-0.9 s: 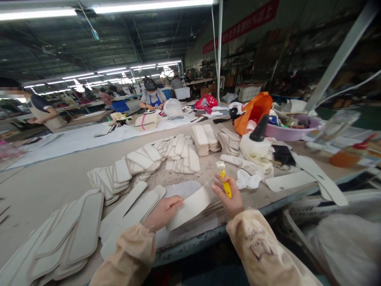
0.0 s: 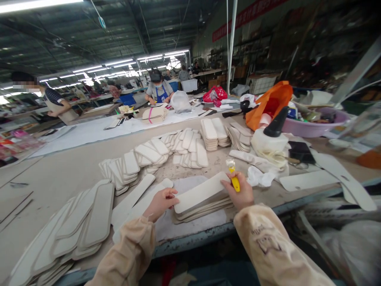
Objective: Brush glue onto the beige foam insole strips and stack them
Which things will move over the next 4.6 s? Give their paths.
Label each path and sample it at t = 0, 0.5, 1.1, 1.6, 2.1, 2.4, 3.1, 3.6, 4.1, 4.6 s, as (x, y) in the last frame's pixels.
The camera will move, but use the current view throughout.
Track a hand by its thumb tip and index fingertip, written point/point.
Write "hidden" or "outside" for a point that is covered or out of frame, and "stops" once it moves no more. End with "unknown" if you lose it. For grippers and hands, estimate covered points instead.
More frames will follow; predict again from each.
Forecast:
yellow glue brush: (234, 178) (231, 180) (230, 180) (228, 179) (225, 185) (234, 180) (227, 191) (226, 190) (230, 190) (227, 192)
off-white foam insole strip: (201, 193) (201, 198) (202, 199) (203, 201) (203, 201) (206, 199) (199, 194) (186, 197) (188, 195) (183, 201)
left hand: (179, 201)/(178, 195) (180, 204)/(178, 199) (181, 205)/(178, 204) (180, 205)/(177, 206) (182, 203)/(177, 200) (182, 199)/(177, 194) (167, 176)/(158, 163) (149, 182)/(140, 179) (149, 183)/(143, 179) (159, 190)/(158, 182)
right hand: (223, 180)/(230, 178) (223, 184)/(227, 179) (225, 186)/(225, 182) (226, 187)/(221, 184) (223, 192)/(220, 189) (228, 186)/(229, 183) (216, 205)/(224, 195) (214, 196)/(224, 192) stops

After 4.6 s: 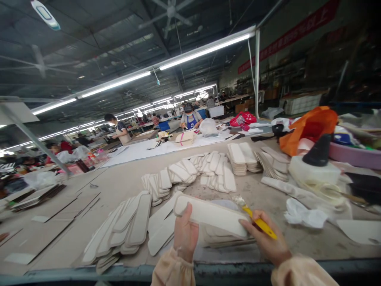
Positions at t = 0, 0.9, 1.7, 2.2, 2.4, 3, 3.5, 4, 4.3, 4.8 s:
yellow glue brush: (257, 220) (254, 228) (257, 240) (259, 248) (260, 251) (266, 217) (237, 218) (233, 218) (247, 217) (288, 222)
off-white foam insole strip: (212, 216) (205, 234) outside hidden outside hidden hidden hidden hidden hidden
left hand: (192, 203)/(190, 197) (179, 216)/(181, 210) outside outside unknown
right hand: (243, 220)/(254, 222) (239, 232)/(249, 231) unknown

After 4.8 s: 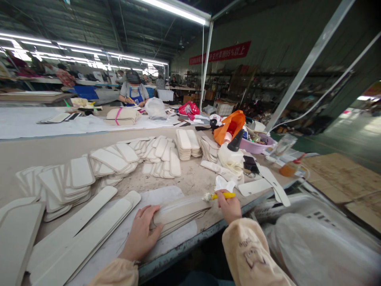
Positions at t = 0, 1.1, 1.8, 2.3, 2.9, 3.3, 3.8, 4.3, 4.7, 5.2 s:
yellow glue brush: (220, 196) (193, 208) (210, 202) (205, 206) (191, 213) (193, 210) (218, 198) (219, 198) (210, 205) (187, 219)
left hand: (160, 224)/(160, 208) (161, 228)/(160, 209) (159, 214)/(159, 209) (159, 210)/(162, 211) (147, 221)/(149, 224) stops
right hand: (217, 191)/(216, 196) (191, 203)/(190, 209) (207, 198)/(206, 203) (203, 200)/(202, 206) (189, 206)/(186, 212) (191, 204)/(190, 210) (214, 193)/(212, 197) (217, 193)/(215, 198) (207, 201)/(206, 206) (185, 213)/(184, 217)

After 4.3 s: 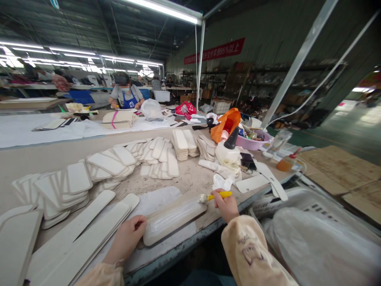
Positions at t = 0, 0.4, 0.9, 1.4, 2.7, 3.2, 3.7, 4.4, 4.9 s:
yellow glue brush: (216, 196) (208, 204) (185, 218) (219, 194) (174, 215) (189, 211) (194, 209) (215, 199) (213, 201)
off-white foam insole strip: (85, 248) (85, 248) (85, 248) (85, 248) (85, 248) (85, 248) (85, 248) (91, 239) (95, 236)
left hand: (145, 222)/(148, 225) (145, 221)/(147, 225) (145, 222)/(147, 225) (145, 221)/(147, 224) (148, 219)/(147, 225) (146, 221)/(147, 226) (144, 224)/(147, 225) (81, 266)/(82, 247) (71, 265)/(78, 260)
right hand: (213, 191)/(212, 196) (204, 199)/(203, 204) (182, 213)/(182, 217) (215, 192)/(213, 194) (171, 210)/(170, 215) (183, 207)/(183, 212) (188, 207)/(189, 211) (211, 195)/(209, 195) (209, 198)/(206, 195)

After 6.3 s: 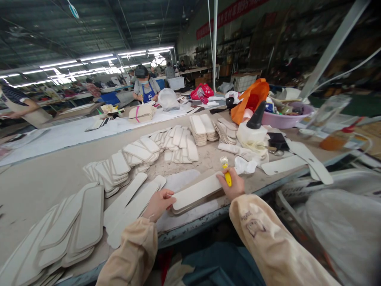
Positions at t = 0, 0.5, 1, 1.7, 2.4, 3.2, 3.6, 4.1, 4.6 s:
yellow glue brush: (227, 174) (224, 174) (223, 173) (205, 187) (225, 175) (222, 185) stops
off-white foam insole strip: (198, 191) (197, 193) (197, 193) (201, 194) (205, 193) (198, 186) (192, 188) (185, 183) (182, 183)
left hand: (175, 198)/(174, 195) (174, 201)/(173, 197) (174, 201)/(173, 202) (174, 199)/(172, 202) (174, 192)/(170, 191) (173, 169)/(168, 161) (173, 172)/(168, 166) (160, 173)/(156, 166) (159, 175)/(156, 168)
right hand: (219, 175)/(224, 174) (216, 177)/(220, 175) (217, 177)/(219, 175) (201, 194)/(203, 191) (218, 182)/(221, 178) (210, 191)/(219, 188) (208, 192)/(217, 188) (212, 189)/(220, 184) (211, 188)/(218, 184)

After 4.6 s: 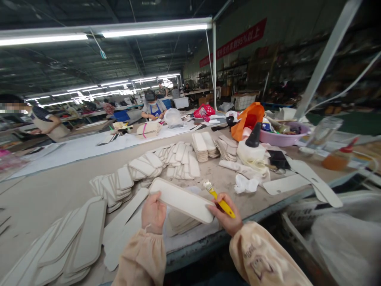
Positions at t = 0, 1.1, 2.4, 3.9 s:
yellow glue brush: (220, 201) (220, 204) hidden (218, 209)
off-white foam insole strip: (182, 200) (183, 204) (179, 210) (110, 227)
left hand: (161, 191)/(159, 184) (161, 190)/(159, 185) (155, 196)/(153, 194) (106, 221)/(113, 209)

